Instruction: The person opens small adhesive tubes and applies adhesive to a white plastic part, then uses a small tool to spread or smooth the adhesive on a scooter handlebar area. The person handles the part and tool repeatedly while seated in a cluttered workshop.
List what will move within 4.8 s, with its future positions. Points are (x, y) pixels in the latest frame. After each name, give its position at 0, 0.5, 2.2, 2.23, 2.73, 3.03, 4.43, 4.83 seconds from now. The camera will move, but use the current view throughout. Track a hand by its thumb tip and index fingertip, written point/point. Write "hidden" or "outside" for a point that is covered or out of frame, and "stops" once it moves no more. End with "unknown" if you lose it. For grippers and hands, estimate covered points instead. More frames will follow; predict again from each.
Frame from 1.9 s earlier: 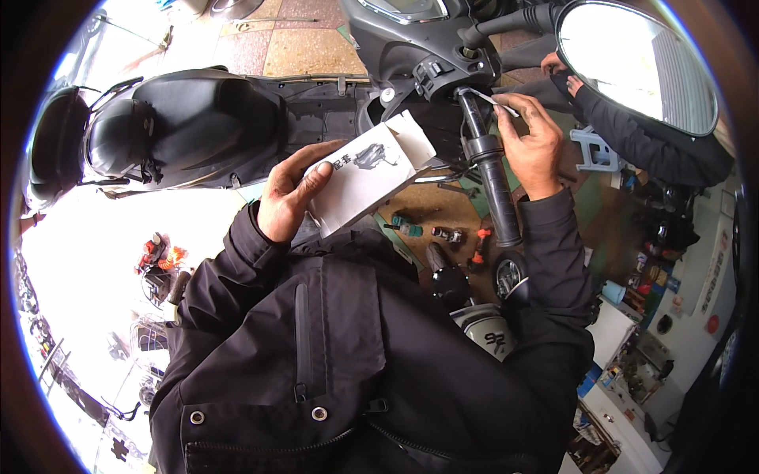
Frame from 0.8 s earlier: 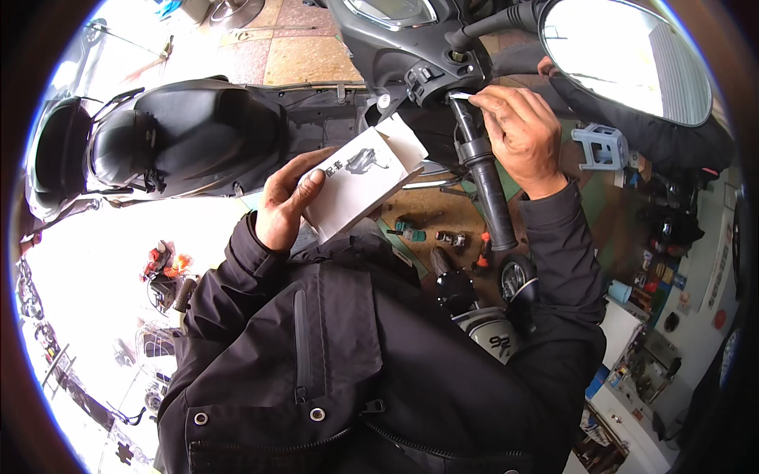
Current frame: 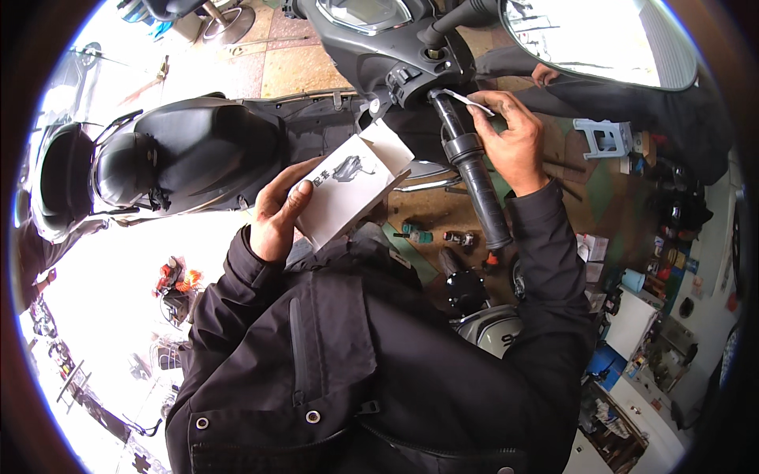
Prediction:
white cardboard box: (350, 184) (350, 182) (347, 186) (348, 186) (348, 185) hidden (311, 184) (316, 187)
small white cardboard strip applicator: (467, 102) (463, 102) (449, 109) (450, 109) (457, 109) (467, 111) (353, 181) (361, 174)
right hand: (474, 108)/(477, 97) (467, 109)/(474, 100) (455, 115)/(453, 106) (454, 115)/(452, 106) (463, 115)/(464, 108) (477, 120)/(478, 108) (362, 188)/(362, 176) (367, 179)/(366, 167)

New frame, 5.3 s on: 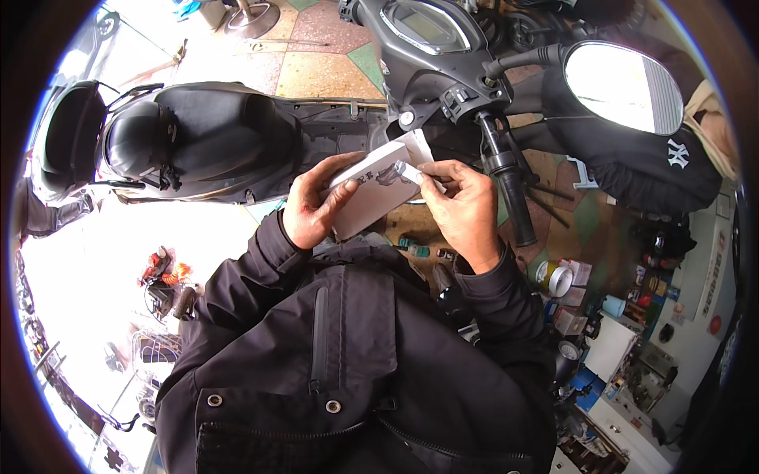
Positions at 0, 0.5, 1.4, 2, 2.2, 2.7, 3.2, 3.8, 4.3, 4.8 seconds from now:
white cardboard box: (375, 186) (373, 187) (365, 180) (361, 187) (362, 187) (358, 188) stops
small white cardboard strip applicator: (413, 174) (406, 178) (457, 178) (454, 163) (457, 155) (462, 133) (461, 129) stops
left hand: (358, 182)/(363, 157) (361, 184)/(364, 158) (341, 173)/(345, 158) (339, 178)/(342, 164) (340, 179)/(344, 165) (337, 180)/(339, 166) stops
right hand: (421, 178)/(421, 170) (416, 179)/(415, 171) (460, 179)/(450, 180) (462, 177)/(460, 168) (459, 171)/(455, 163) (460, 147)/(457, 141) (456, 138)/(456, 133) stops

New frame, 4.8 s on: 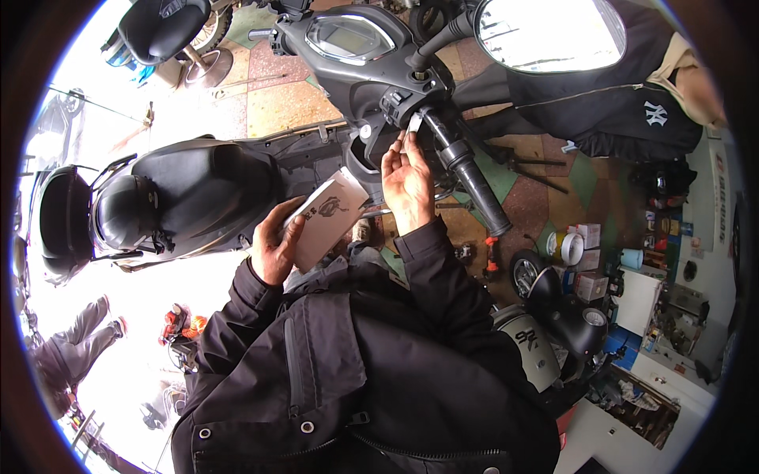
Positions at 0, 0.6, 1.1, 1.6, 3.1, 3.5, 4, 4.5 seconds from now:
small white cardboard strip applicator: (414, 124) (414, 124) (415, 128) (413, 130) (423, 133) (426, 131) (415, 167) (368, 201)
right hand: (412, 138)/(408, 133) (414, 136)/(409, 130) (415, 140)/(409, 134) (416, 140)/(410, 136) (426, 135)/(419, 132) (429, 135)/(423, 134) (425, 176)/(420, 170) (370, 205)/(366, 194)

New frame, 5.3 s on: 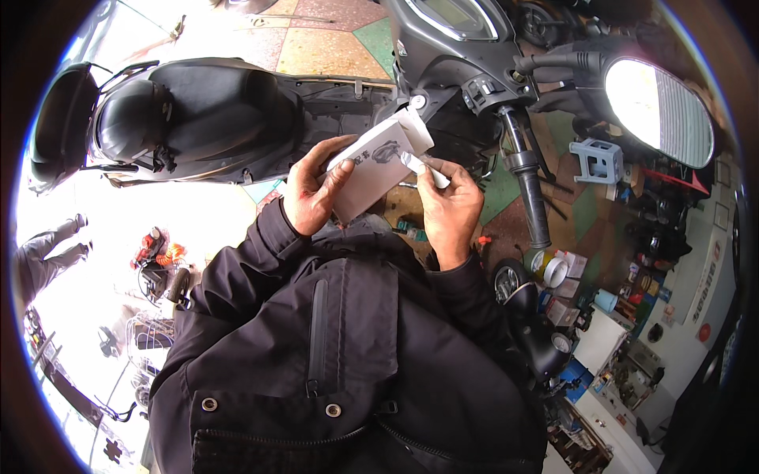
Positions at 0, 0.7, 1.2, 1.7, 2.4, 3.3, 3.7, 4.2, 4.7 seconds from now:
small white cardboard strip applicator: (421, 168) (405, 168) (417, 161) (411, 159) (410, 158) (432, 154) (425, 158) (411, 163) (532, 183)
left hand: (353, 163)/(355, 140) (355, 162)/(360, 138) (352, 154)/(355, 133) (357, 157)/(358, 134) (362, 159)/(364, 136) (367, 159)/(372, 141) (369, 160)/(374, 144) (368, 161)/(372, 144) (356, 154)/(367, 144)
right hand: (421, 169)/(425, 161) (401, 167)/(407, 160) (417, 160)/(419, 153) (411, 161)/(416, 155) (410, 161)/(416, 155) (433, 155)/(436, 148) (424, 158)/(427, 151) (410, 164)/(415, 156) (536, 190)/(538, 177)

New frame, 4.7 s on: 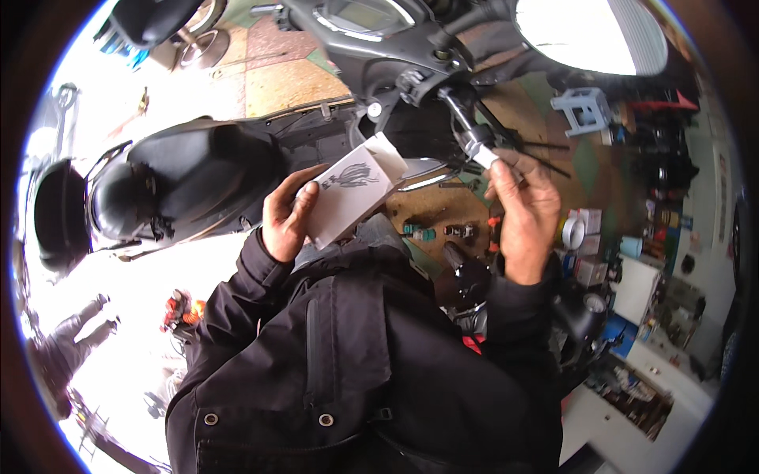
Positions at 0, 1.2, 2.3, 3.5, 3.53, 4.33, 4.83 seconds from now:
white cardboard box: (352, 190) (340, 223) (356, 218) (364, 216) (364, 216) (367, 211) (369, 210)
small white cardboard strip applicator: (490, 160) (474, 96) (463, 98) (456, 102) (456, 102) (452, 97) (458, 100)
left hand: (315, 184)/(326, 171) (306, 242)/(302, 219) (322, 233)/(317, 215) (329, 228)/(325, 211) (330, 227)/(326, 210) (332, 225)/(328, 206) (335, 222)/(330, 204)
right hand: (495, 166)/(494, 151) (474, 96)/(474, 89) (461, 99)/(465, 90) (454, 105)/(451, 98) (454, 104)/(451, 97) (452, 99)/(448, 93) (460, 102)/(457, 94)

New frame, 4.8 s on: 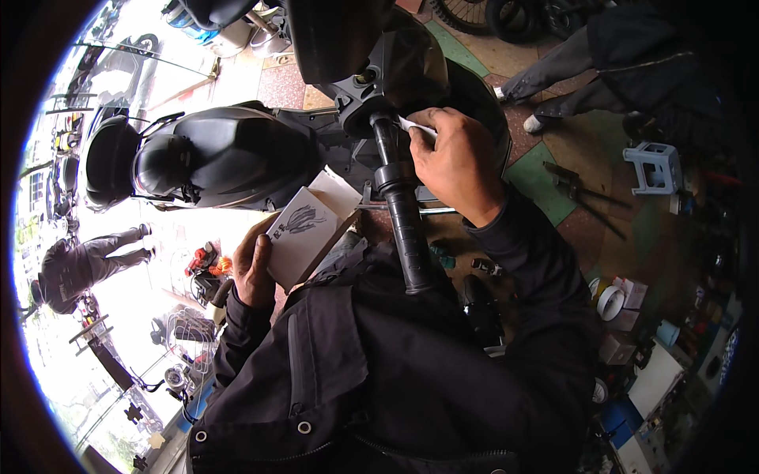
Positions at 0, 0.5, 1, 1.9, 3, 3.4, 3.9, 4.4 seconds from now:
white cardboard box: (308, 230) (310, 228) (311, 226) (294, 200) (256, 199) (257, 200) (265, 203) (270, 204)
small white cardboard strip applicator: (415, 127) (412, 126) (411, 121) (307, 210) (284, 189) (287, 187) (290, 193) (274, 201)
left hand: (263, 235)/(278, 217) (266, 234)/(280, 217) (266, 232)/(281, 215) (256, 197)/(280, 180) (230, 197)/(249, 180) (231, 197)/(252, 179) (241, 201)/(261, 179) (247, 200)/(266, 180)
right hand: (416, 129)/(415, 120) (412, 127)/(412, 117) (410, 125)/(409, 118) (309, 215)/(310, 199) (285, 193)/(291, 181) (289, 193)/(292, 182) (292, 200)/(294, 188) (280, 207)/(280, 196)

